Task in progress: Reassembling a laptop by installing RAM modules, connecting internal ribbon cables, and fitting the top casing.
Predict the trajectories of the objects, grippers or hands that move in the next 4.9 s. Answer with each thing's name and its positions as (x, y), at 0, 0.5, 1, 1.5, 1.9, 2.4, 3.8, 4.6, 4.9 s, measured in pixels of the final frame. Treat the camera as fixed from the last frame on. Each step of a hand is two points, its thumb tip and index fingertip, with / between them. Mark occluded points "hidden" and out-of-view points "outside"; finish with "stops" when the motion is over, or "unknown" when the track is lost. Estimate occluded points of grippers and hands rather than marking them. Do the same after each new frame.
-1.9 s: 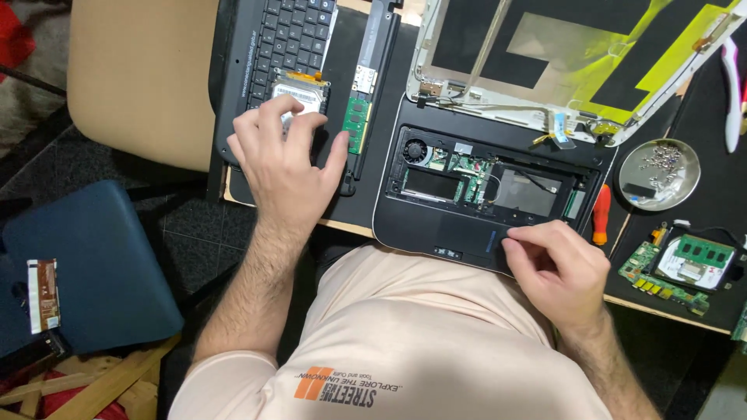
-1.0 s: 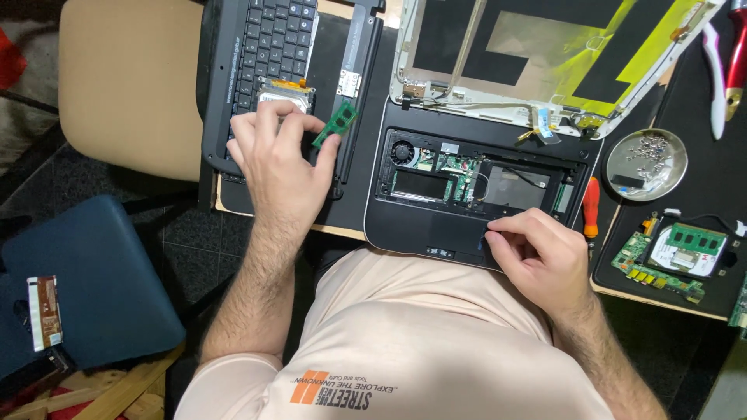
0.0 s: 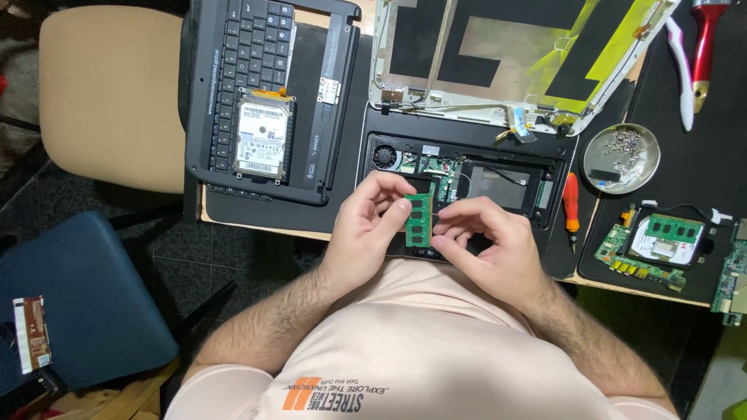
green RAM module: (419, 220) (421, 220) (428, 243) (419, 217) (407, 189) (404, 190) (402, 187) (405, 188) (414, 188)
left hand: (402, 200)/(410, 189) (412, 231)/(400, 202) (425, 241)/(427, 237) (399, 215)/(404, 212) (385, 181)/(392, 169) (383, 179)/(387, 179) (398, 208)/(397, 178) (396, 207)/(393, 183) (338, 117)/(332, 88)
right hand: (438, 239)/(440, 215) (441, 239)/(448, 217) (428, 248)/(432, 239) (440, 221)/(438, 214) (439, 189)/(426, 179) (433, 188)/(420, 181) (413, 209)/(417, 184) (414, 210)/(419, 186) (417, 209)/(426, 196)

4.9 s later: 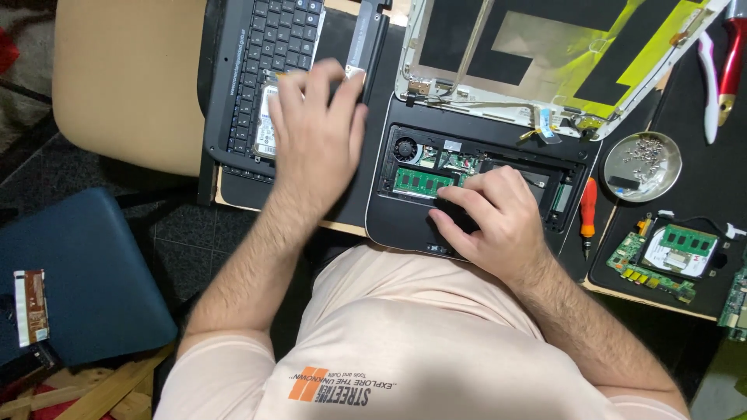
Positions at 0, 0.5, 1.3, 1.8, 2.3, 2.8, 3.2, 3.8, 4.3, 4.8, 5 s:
small white-labelled wireless card: (355, 75) (395, 120) (465, 198) (473, 185) (471, 184) (470, 184) (469, 185) (473, 183) (475, 181) (482, 181) (481, 180)
orange-handled screwdriver: (588, 209) (588, 209) (588, 209) (588, 209) (588, 209) (588, 209) (588, 209) (588, 209) (591, 203) (637, 228) (642, 221)
left hand: (360, 108)/(357, 77) (367, 103)/(363, 93) (459, 205)/(461, 183) (438, 176)/(440, 169) (441, 182)/(439, 176) (441, 183)/(439, 176) (443, 183)/(440, 175) (459, 209)/(468, 191) (463, 206)/(472, 191) (466, 210)/(478, 192) (465, 209)/(478, 193)
right hand: (433, 206)/(444, 192) (497, 178)/(507, 184) (467, 207)/(469, 205) (475, 191)/(497, 194) (471, 191)/(494, 194) (471, 192)/(492, 196) (468, 192)/(490, 195) (535, 199)/(555, 203) (581, 222)/(599, 203) (636, 244)/(629, 226) (629, 239)/(629, 217)

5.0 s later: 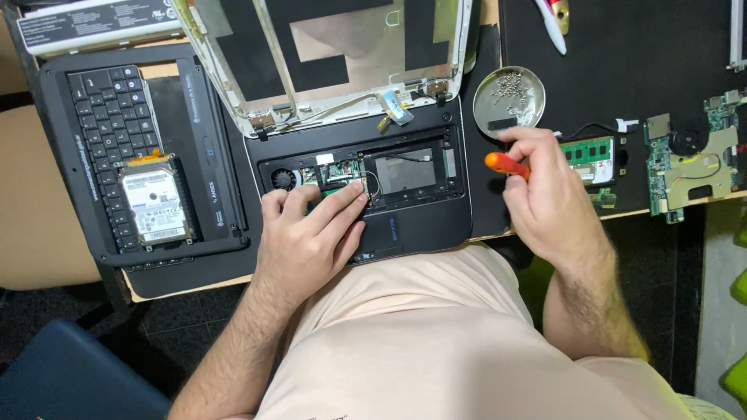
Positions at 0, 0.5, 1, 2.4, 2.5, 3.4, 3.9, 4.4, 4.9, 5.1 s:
orange-handled screwdriver: (509, 166) (507, 182) (508, 200) (563, 170) (546, 167) (565, 133) (553, 129) (561, 131) (567, 132) (571, 131)
round metal dish of screws: (509, 103) (501, 123) (499, 147) stops
right hand: (521, 179)/(512, 159) (514, 201)/(509, 181) (514, 219)/(508, 198) (535, 164)/(548, 185) (528, 168)/(541, 186) (535, 128)/(557, 126) (525, 121)/(547, 123) (533, 122)/(556, 125) (541, 121)/(565, 124) (542, 120)/(566, 123)

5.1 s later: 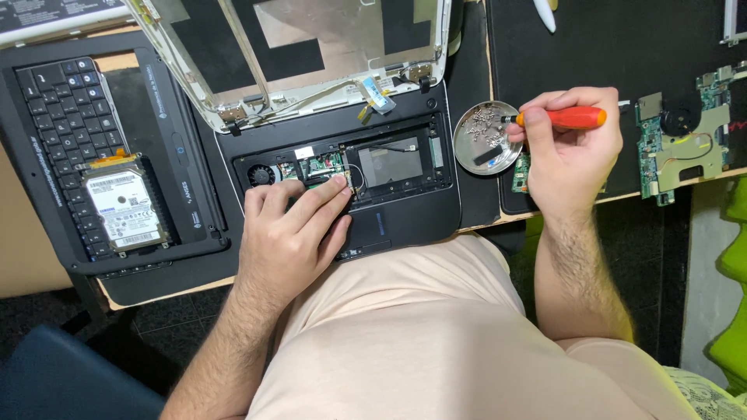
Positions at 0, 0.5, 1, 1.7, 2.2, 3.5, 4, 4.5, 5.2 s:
orange-handled screwdriver: (564, 118) (567, 116) (572, 120) (576, 123) (483, 160) (423, 179) (420, 178) (393, 175) (383, 174)
left hand: (345, 209)/(348, 193) (436, 150)/(442, 142) (478, 133)/(459, 134) (489, 138)/(463, 135) (396, 178)/(396, 176) (359, 189)/(360, 188) (348, 197)/(342, 183) (341, 219)/(335, 199) (340, 219)/(333, 197)
right hand: (532, 104)/(557, 106) (539, 101)/(560, 104) (543, 107)/(561, 108) (545, 110)/(566, 111) (455, 157)/(474, 151) (395, 192)/(444, 159) (393, 191)/(439, 149) (373, 188)/(398, 142) (367, 185)/(385, 144)

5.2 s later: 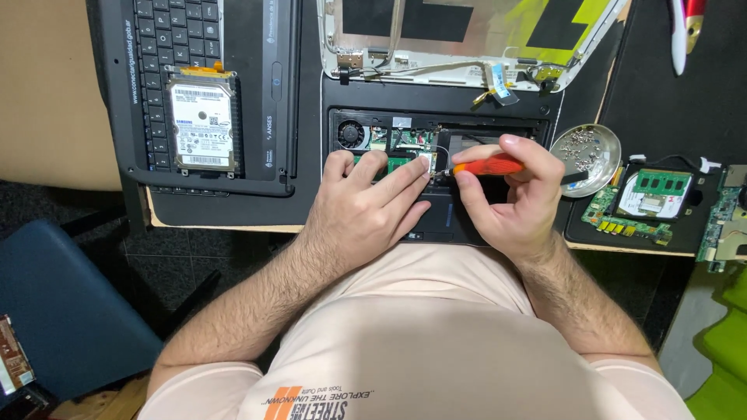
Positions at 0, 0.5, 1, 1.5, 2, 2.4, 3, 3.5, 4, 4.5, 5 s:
orange-handled screwdriver: (487, 167) (477, 173) (455, 183) (456, 180) (462, 179) (461, 183) (462, 183) (466, 187) (454, 188) stops
right hand: (461, 173)/(506, 137) (452, 173)/(486, 146) (439, 181)/(461, 173) (441, 180)/(467, 176) (446, 179)/(477, 173) (446, 182)/(475, 177) (442, 182)/(477, 179) (450, 177)/(445, 170) stops

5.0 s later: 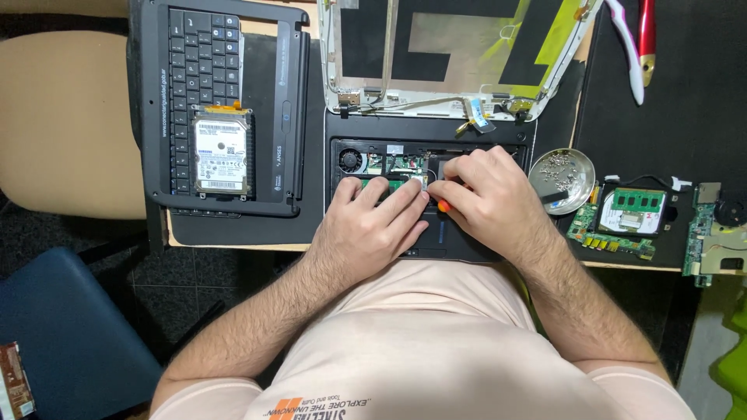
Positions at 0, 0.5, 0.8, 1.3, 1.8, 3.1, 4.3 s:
orange-handled screwdriver: (444, 205) (445, 204) (445, 204) (444, 205) (452, 206) (525, 194) (596, 141)
left hand: (425, 218)/(424, 194) (422, 222)/(421, 197) (422, 219)/(420, 198) (422, 219)/(423, 197) (424, 218)/(422, 196) (368, 216)/(348, 231) (263, 163)/(191, 127)
right hand: (439, 194)/(438, 189) (435, 194)/(437, 187) (437, 196)/(437, 188) (438, 198)/(438, 190) (436, 195)/(438, 189) (501, 203)/(515, 186) (452, 218)/(456, 187)

